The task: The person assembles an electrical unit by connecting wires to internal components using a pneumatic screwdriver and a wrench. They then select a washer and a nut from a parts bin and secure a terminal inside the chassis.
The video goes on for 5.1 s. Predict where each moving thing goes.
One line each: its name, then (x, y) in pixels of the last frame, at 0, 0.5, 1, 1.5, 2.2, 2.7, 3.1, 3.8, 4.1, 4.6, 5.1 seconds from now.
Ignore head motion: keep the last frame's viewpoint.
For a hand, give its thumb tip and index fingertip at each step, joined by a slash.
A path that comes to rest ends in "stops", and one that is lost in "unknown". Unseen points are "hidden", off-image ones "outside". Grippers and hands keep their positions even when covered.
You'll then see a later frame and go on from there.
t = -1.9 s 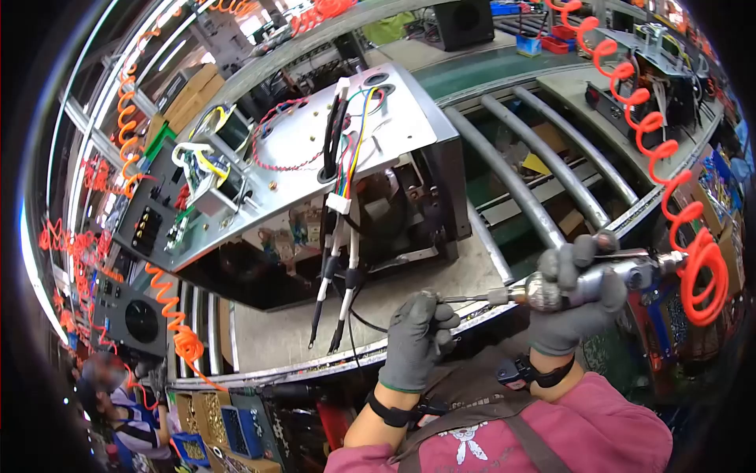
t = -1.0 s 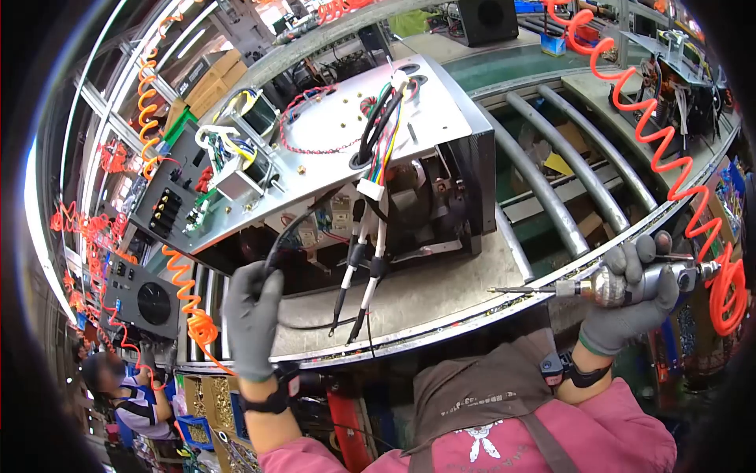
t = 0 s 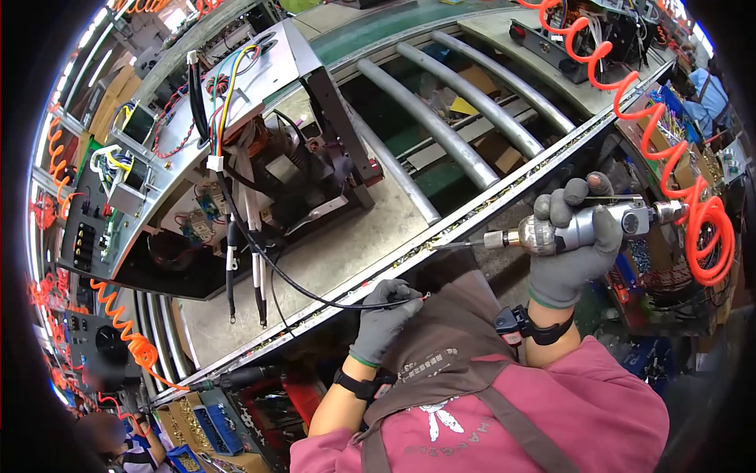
silver pneumatic screwdriver: (569, 229) (537, 234) (468, 215) (355, 205) (351, 249) (307, 272) (226, 240) (245, 240) (252, 239) (247, 247) (460, 244)
black cable with red-tipped ring terminal: (275, 267) (232, 289) (217, 286) (211, 279) (243, 283) (277, 279) (307, 267) (306, 270) (307, 270) (290, 279) (251, 288)
small brass screw: (435, 247) (399, 270) (353, 256) hidden hidden hidden hidden hidden hidden hidden hidden
left hand: (415, 305)/(406, 292) (381, 280)/(366, 272) (356, 265)/(343, 259) (316, 216)/(306, 215) (308, 206)/(307, 196) (322, 204)/(324, 187) (318, 205)/(319, 189) (311, 195)/(313, 178) (305, 192)/(307, 177) (303, 186)/(306, 170) (325, 180)/(327, 167)
right hand: (605, 214)/(596, 175) (570, 214)/(555, 176) (483, 199)/(471, 160) (338, 212)/(354, 157) (321, 257)/(319, 215) (295, 269)/(278, 239) (240, 227)/(245, 178) (248, 239)/(247, 207) (252, 241)/(247, 212) (287, 233)/(281, 177) (458, 203)/(455, 200)

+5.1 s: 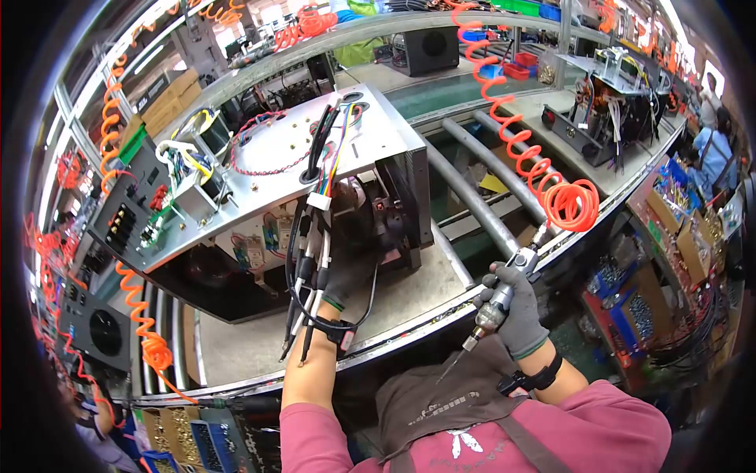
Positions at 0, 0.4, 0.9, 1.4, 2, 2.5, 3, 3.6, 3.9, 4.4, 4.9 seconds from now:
silver pneumatic screwdriver: (499, 303) (476, 306) (422, 304) (400, 301) stops
black cable with red-tipped ring terminal: (313, 319) (305, 315) (309, 327) (309, 327) (309, 327) (314, 312) (319, 298) (349, 274) (357, 277) (360, 279) (354, 282)
left hand: (392, 237)/(392, 226) (376, 249)/(373, 238) (269, 366)/(268, 357) (209, 300)/(205, 290) (216, 386)/(212, 381) outside (116, 445)/(115, 444) (313, 310)/(315, 314) (309, 308)/(312, 316) (311, 309)/(313, 318) (307, 303)/(306, 317)
right hand: (501, 270)/(497, 267) (477, 279)/(473, 284) (419, 279)/(421, 281) (436, 273)/(438, 269) (426, 212)/(424, 205) (406, 312)/(398, 289) (384, 280)/(365, 262) (380, 249)/(385, 249) (381, 249)/(389, 247) (381, 250)/(389, 246) (378, 251)/(384, 250)

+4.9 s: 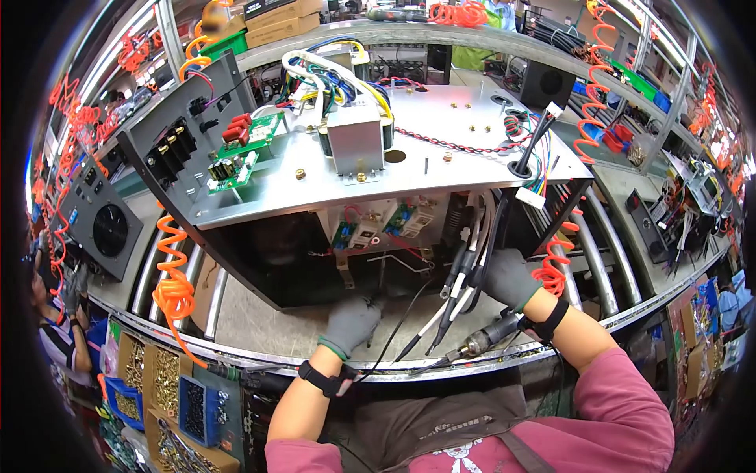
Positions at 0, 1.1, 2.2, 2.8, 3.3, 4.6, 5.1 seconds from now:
silver pneumatic screwdriver: (490, 335) (490, 335) (490, 335) (528, 357) (425, 381) (405, 371) (407, 370)
black cable with red-tipped ring terminal: (469, 305) (469, 304) (485, 281) (485, 281) hidden hidden hidden
small wrench with pink sleeve: (380, 287) (409, 312) (417, 308) (416, 308) (414, 292) (415, 298) (415, 298)
left hand: (385, 301)/(373, 313) (401, 285)/(410, 294) (406, 266)/(400, 250) (404, 259)/(391, 242) (408, 272)/(400, 258) (168, 388)/(167, 395) (162, 383)/(164, 388)
right hand: (479, 275)/(483, 276) (476, 270)/(484, 269) (475, 286)/(483, 270) (541, 369)/(537, 344) (433, 403)/(418, 365) (424, 389)/(417, 344) (425, 388)/(419, 350)

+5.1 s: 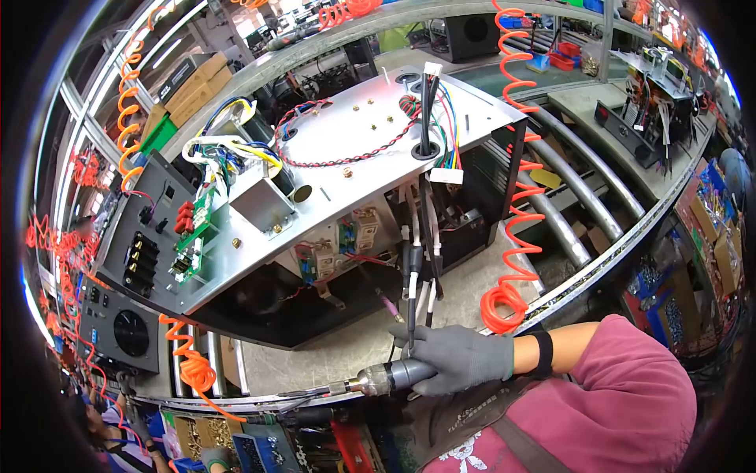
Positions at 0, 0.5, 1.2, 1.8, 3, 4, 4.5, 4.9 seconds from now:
silver pneumatic screwdriver: (399, 375) (398, 373) (396, 370) (397, 371) (399, 371) (483, 365) (432, 364) (424, 366)
brass screw with washer: hidden hidden (281, 383) (284, 389) (266, 376) (421, 322) hidden hidden
left hand: (223, 447)/(226, 451) (198, 428)/(202, 427) (270, 384)/(279, 375) (269, 379)/(273, 378) (380, 310)/(390, 315) (390, 301)/(396, 312) (394, 305)/(386, 320) (391, 302)/(384, 324)
right hand: (422, 387)/(406, 353) (422, 382)/(409, 355) (419, 384)/(403, 354) (420, 381)/(413, 356) (418, 386)/(409, 359) (479, 382)/(490, 375) (413, 356)/(420, 361) (411, 353)/(408, 360)

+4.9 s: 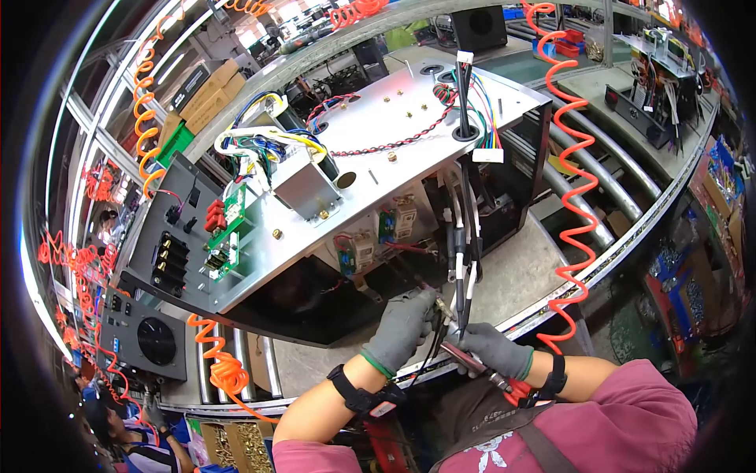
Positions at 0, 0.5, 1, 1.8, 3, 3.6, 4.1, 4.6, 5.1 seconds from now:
silver pneumatic screwdriver: (467, 352) (454, 364) (449, 364) (447, 368) (488, 370) (509, 376) (503, 368) (479, 359) (482, 356)
small wrench with pink sleeve: (432, 296) (433, 296) (435, 295) (432, 293) outside hidden hidden hidden hidden
thin black wire with white connector: hidden hidden hidden hidden (406, 339) (406, 339) (424, 342) (452, 344) (449, 348)
brass screw with washer: hidden hidden hidden hidden (397, 348) (416, 367) (419, 350) (380, 326) (382, 322)
left hand: (433, 288)/(428, 310) (456, 322)/(430, 306) (457, 326)/(427, 301) (453, 315)/(429, 304) outside (372, 380)/(372, 366) (412, 402)/(411, 392) (370, 322)/(380, 321) (374, 307)/(383, 312)
right hand: (453, 339)/(449, 348) (437, 341)/(432, 356) (435, 341)/(433, 361) (428, 341)/(427, 358) (484, 378)/(492, 380) (513, 393)/(522, 378) (504, 381)/(517, 373) (474, 373)/(479, 364) (482, 366)/(482, 371)

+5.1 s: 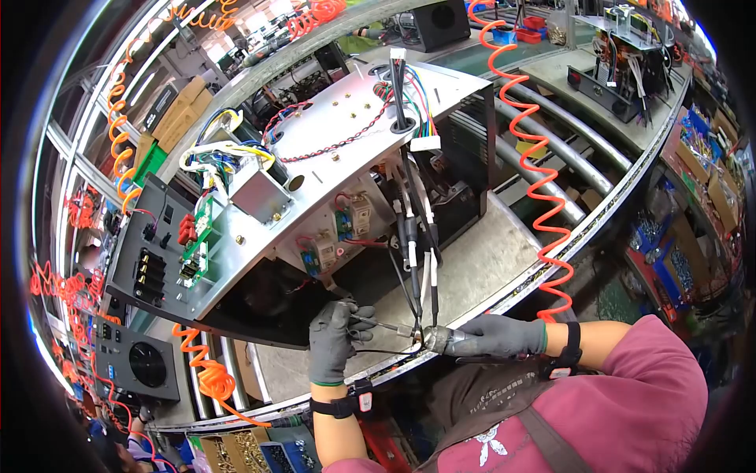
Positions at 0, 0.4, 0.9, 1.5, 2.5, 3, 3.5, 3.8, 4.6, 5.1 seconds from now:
silver pneumatic screwdriver: (455, 342) (450, 334) (438, 319) (426, 338) (421, 338) (432, 337) (537, 348) (549, 336) (547, 330) (547, 330)
thin black wire with white connector: (417, 336) (420, 330) (430, 320) (413, 327) (414, 322) (407, 319) (464, 310) (455, 306) (422, 314) (407, 317)
left hand: (341, 302)/(353, 307) (353, 285)/(363, 286) (358, 255)/(368, 255) (380, 290)/(372, 282) (384, 299)/(382, 296) (377, 302)/(373, 297) (431, 310)/(433, 306) (466, 292)/(441, 281) (380, 296)/(367, 294) (357, 408)/(341, 420)
right hand: (454, 351)/(458, 357) (449, 337)/(456, 355) (432, 313)/(427, 331) (412, 319)/(405, 342) (401, 320)/(403, 345) (418, 330)/(424, 357) (545, 359)/(533, 342) (554, 325)/(541, 308) (476, 190)/(468, 165) (476, 184)/(476, 159)

